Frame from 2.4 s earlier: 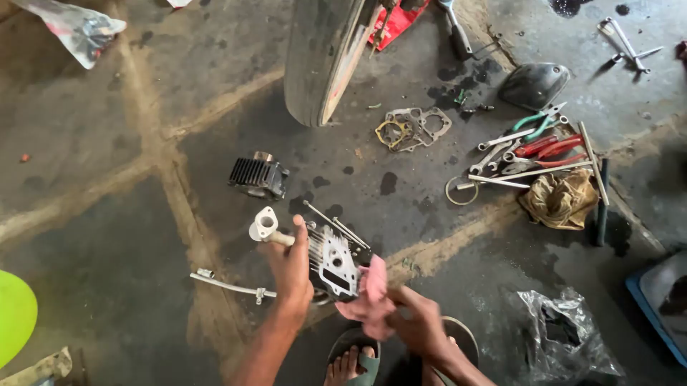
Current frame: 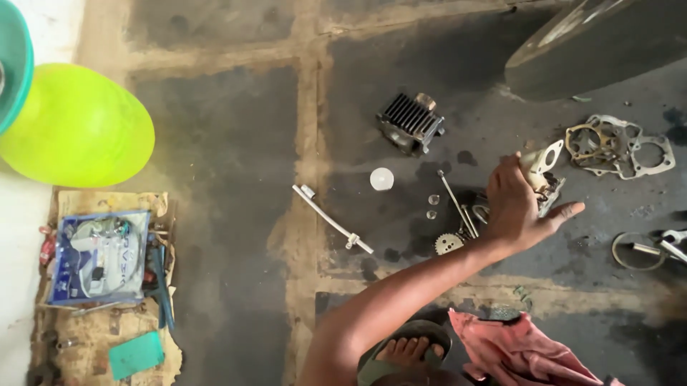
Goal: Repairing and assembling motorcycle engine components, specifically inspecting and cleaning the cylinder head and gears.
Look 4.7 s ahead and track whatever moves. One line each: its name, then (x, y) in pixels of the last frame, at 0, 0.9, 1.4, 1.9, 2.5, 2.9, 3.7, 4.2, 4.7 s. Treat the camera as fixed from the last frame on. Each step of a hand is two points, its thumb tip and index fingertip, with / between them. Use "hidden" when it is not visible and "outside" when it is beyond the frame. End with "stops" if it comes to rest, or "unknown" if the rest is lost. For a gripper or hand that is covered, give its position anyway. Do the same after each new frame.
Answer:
silver cylinder head with intake pipe: (536, 188) (514, 207) stops
pink cloth rag: hidden (571, 383) (423, 345) (402, 318) (432, 302) (476, 302) (478, 321) (469, 324) (475, 336)
toothed metal sprocket: (449, 246) (449, 246) (449, 246) (443, 245) (485, 308) hidden hidden hidden hidden
left hand: (582, 212)/(520, 161) (514, 339)/(516, 318) (410, 371)/(434, 361) (362, 381)/(384, 364) (430, 333)/(439, 322) (488, 332)/(495, 326) (470, 346)/(477, 334) (470, 324)/(480, 331) (478, 343)/(488, 333)

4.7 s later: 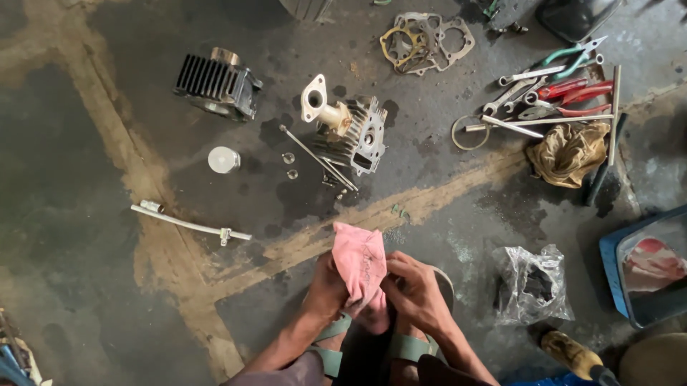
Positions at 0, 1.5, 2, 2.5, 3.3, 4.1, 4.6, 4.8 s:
pink cloth rag: (360, 268) (371, 282) (404, 252) (376, 243) (369, 243) (362, 280) (358, 273) (365, 272)
toothed metal sprocket: hidden (415, 314) (425, 270) (395, 256) (367, 252) (370, 271) (363, 275) (375, 270)
left hand: (364, 273)/(370, 258) (337, 248)/(343, 224) (377, 260)/(392, 248) (371, 271)/(380, 253) (374, 268)/(373, 270) (351, 252)/(365, 261) (363, 254)/(366, 261) (361, 254)/(371, 256)
right hand: (383, 282)/(381, 273) (425, 296)/(421, 295) (442, 267)/(440, 265) (410, 254)/(404, 250) (384, 262)/(386, 261) (422, 254)/(419, 250) (424, 258)/(421, 254) (401, 261)/(400, 249)

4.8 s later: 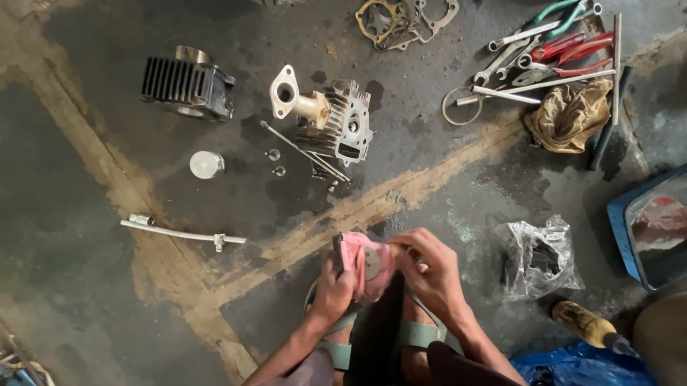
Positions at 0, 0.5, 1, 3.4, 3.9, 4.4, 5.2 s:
toothed metal sprocket: (369, 264) (372, 264) hidden (445, 234) (492, 183) (441, 166) (458, 63)
clear plastic bag with dark parts: (540, 257) (540, 257) (540, 257) (540, 257) (540, 257) (421, 164) (438, 62)
left hand: (355, 246)/(366, 247) (376, 283)/(374, 269) (373, 276)/(378, 261) unknown
right hand: (396, 251)/(393, 239) (385, 272)/(384, 267) (398, 252)/(397, 249) (469, 233)/(461, 233) (504, 185)/(516, 179) (424, 199)/(441, 163) (439, 96)/(470, 62)

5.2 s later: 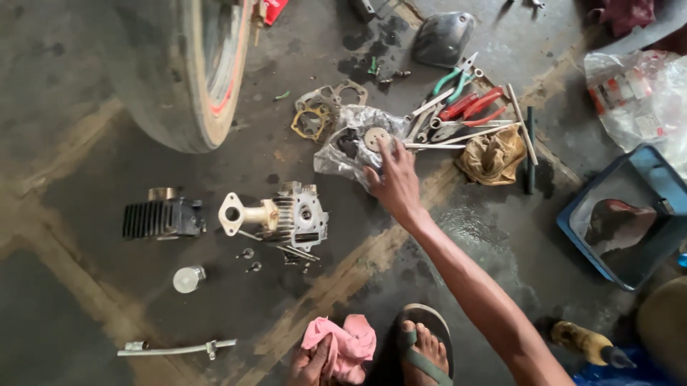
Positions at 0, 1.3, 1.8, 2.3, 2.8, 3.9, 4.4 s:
pink cloth rag: (340, 345) (300, 365) (288, 371) (284, 370) (283, 367) (320, 324) (326, 327)
toothed metal sprocket: (376, 139) (358, 140) stops
clear plastic bag with dark parts: (357, 145) (341, 149) stops
left hand: (326, 340)/(330, 331) outside outside/(285, 353) outside/(281, 350) (254, 385)/(275, 351) (331, 330)/(329, 324) (325, 307)/(329, 305)
right hand: (367, 170)/(382, 139) (275, 270)/(272, 253) (280, 268)/(258, 259) (277, 271)/(270, 264) (274, 269)/(260, 261) (338, 328)/(333, 318) (361, 323)/(355, 314)

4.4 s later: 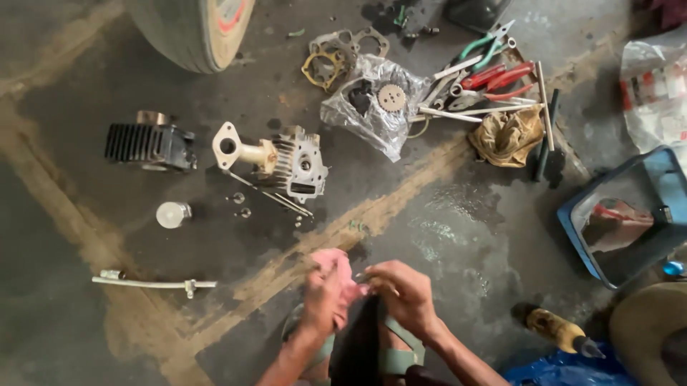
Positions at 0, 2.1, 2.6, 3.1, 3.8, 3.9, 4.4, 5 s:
pink cloth rag: (337, 279) hidden (361, 244) (354, 248) (344, 245) (343, 247) (351, 252) (355, 253)
small dark bolt: (361, 278) hidden hidden (377, 249) (366, 251) (366, 254) (374, 254) (378, 250)

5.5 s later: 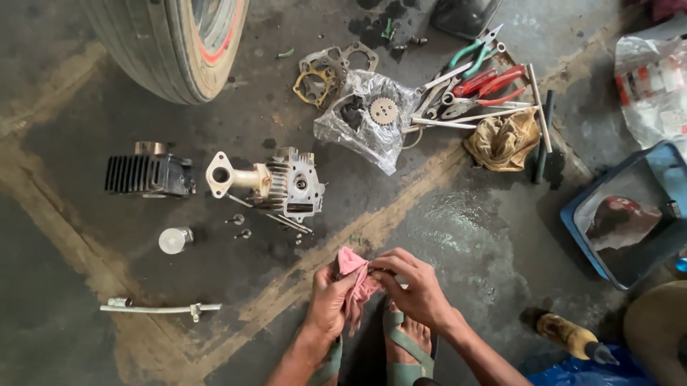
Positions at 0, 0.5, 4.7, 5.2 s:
pink cloth rag: (356, 279) (362, 279) hidden (292, 293)
right hand: (379, 273)/(376, 262) (383, 277)/(372, 264) (284, 242)/(267, 228) (262, 285)/(255, 278)

